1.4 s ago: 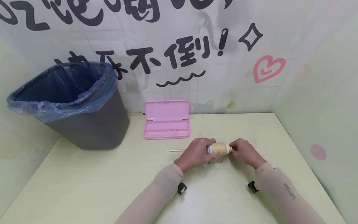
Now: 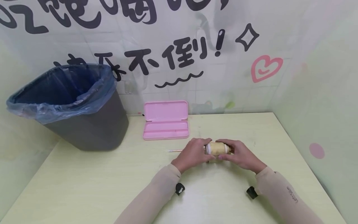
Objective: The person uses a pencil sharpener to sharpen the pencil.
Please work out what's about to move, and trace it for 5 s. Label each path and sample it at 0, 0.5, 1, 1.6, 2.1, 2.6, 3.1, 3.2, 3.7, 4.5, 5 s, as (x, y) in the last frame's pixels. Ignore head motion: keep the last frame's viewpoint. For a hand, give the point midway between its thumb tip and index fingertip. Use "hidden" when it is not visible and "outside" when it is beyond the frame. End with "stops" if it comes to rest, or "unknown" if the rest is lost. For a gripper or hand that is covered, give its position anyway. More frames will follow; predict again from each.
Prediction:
thin wooden pencil: (180, 151) (192, 149) (191, 149) (191, 150) (191, 151) (190, 149) (190, 149) (189, 149) (188, 151) (179, 145) (174, 133)
left hand: (209, 149) (193, 147) (189, 151) (189, 151) (188, 152) (187, 151) (185, 150) (184, 151) (182, 152) (169, 147) (166, 135)

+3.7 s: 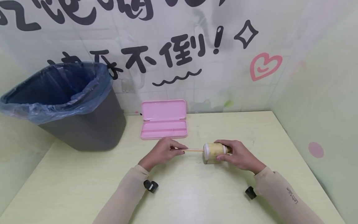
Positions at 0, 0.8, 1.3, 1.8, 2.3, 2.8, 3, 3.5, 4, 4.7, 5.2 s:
yellow and white pencil sharpener: (215, 152) (220, 150) (220, 150) (220, 150) (220, 150) (220, 150) (219, 150) (219, 150) (217, 148) (211, 140) (210, 139)
thin wooden pencil: (186, 150) (177, 145) (172, 132) (166, 125) stops
clear yellowish shavings drawer: (211, 161) (216, 158) (216, 158) (216, 159) (215, 159) (216, 158) (215, 158) (215, 158) (213, 158) (206, 150) (204, 149)
left hand: (180, 151) (167, 146) (164, 135) (159, 127) (159, 125) (159, 125) (159, 125) (159, 124) (170, 128) (194, 145) (196, 146)
right hand: (210, 151) (215, 149) (216, 149) (215, 149) (215, 149) (216, 149) (215, 149) (215, 149) (213, 148) (206, 140) (204, 139)

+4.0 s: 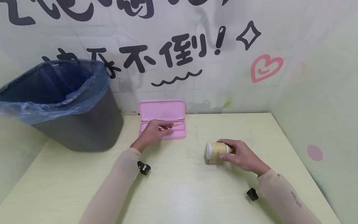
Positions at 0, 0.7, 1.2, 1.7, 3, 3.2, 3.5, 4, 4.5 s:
yellow and white pencil sharpener: (216, 151) (211, 143) (210, 142) (210, 144) (219, 143) (218, 144) (217, 144) (215, 146) (215, 146)
clear yellowish shavings drawer: (212, 161) (205, 153) (203, 152) (204, 153) (192, 142) (186, 138) (167, 125) (115, 93) (66, 75)
left hand: (168, 129) (193, 147) (195, 149) (195, 151) (182, 144) (175, 140) (155, 127) (103, 100) (57, 85)
right hand: (212, 150) (206, 143) (204, 142) (204, 144) (213, 143) (212, 144) (211, 145) stops

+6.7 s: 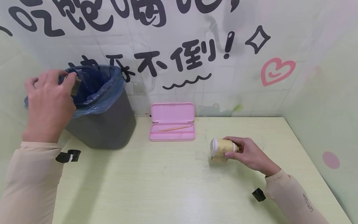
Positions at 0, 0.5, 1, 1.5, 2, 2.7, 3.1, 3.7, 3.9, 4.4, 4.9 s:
clear yellowish shavings drawer: (73, 85) (78, 79) (107, 85) (140, 103) (178, 132) (197, 147) (198, 148) (200, 150) (201, 151) (203, 152) (206, 154)
left hand: (64, 83) (70, 79) (101, 88) (131, 106) (169, 133) (188, 147) (189, 148) (191, 150) (193, 151) (196, 152) (199, 153)

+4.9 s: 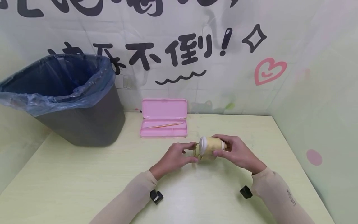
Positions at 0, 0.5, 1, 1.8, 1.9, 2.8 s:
yellow and white pencil sharpener: (211, 146) (210, 147) (209, 149) (206, 153) stops
clear yellowish shavings drawer: (199, 152) (201, 155) (204, 158) (203, 161) stops
left hand: (193, 151) (195, 152) (195, 154) (190, 149) (188, 147) (151, 128)
right hand: (206, 146) (204, 146) (203, 148) (201, 152) (201, 151) unknown

